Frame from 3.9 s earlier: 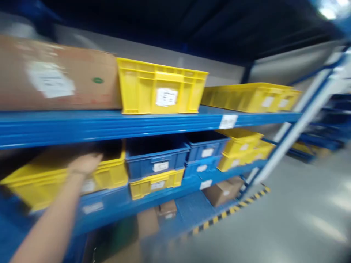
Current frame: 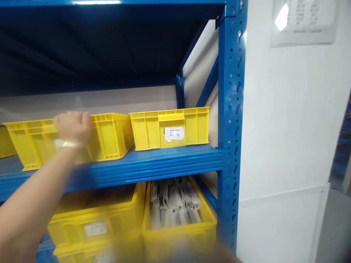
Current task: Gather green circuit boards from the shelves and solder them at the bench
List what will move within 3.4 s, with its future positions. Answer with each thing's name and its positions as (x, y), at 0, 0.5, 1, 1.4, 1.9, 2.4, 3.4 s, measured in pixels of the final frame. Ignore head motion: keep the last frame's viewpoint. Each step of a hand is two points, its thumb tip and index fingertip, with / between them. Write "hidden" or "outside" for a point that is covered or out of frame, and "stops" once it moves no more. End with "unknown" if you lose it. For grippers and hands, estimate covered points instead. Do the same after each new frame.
shallow yellow bin of electronic parts: (170, 128) (170, 128) (170, 128) (170, 135) hidden hidden (125, 134)
left hand: (87, 115)/(83, 119) (87, 115)/(83, 118) (86, 115)/(84, 118) (85, 116)/(84, 120) (86, 117)/(87, 124) (85, 117)/(87, 122) (29, 118)/(33, 128)
right hand: (218, 237)/(218, 222) (177, 150)/(176, 149) (178, 113)/(181, 108) (166, 110)/(184, 112) unknown

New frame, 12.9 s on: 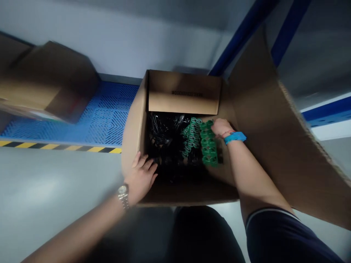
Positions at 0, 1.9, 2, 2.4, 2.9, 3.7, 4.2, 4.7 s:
bunch of green circuit board panels: hidden (144, 150) (143, 151) (144, 151) (137, 160) (92, 194) (65, 192) (66, 182)
left hand: (159, 174)/(160, 164) (150, 159)/(145, 149) (150, 159)/(145, 149) (149, 160)/(144, 149) (137, 162)/(134, 146) (74, 174)/(98, 169) (52, 171)/(79, 169) (37, 169)/(73, 158)

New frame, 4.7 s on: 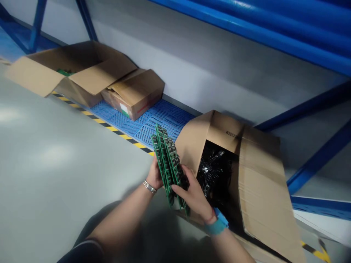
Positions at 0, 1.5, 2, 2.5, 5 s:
cardboard box with black plastic lining: (236, 183) (236, 183) (236, 183) (236, 183) (238, 139)
bunch of green circuit board panels: (170, 167) (170, 164) (167, 168) (156, 169) (154, 168)
left hand: (158, 150)/(176, 153) (165, 154)/(175, 158) (164, 154)/(176, 155) (160, 154)/(166, 158) (159, 159)/(163, 159)
right hand: (173, 185)/(180, 165) (168, 172)/(176, 150) (168, 184)/(176, 155) (179, 210)/(182, 176) (239, 172)/(236, 166)

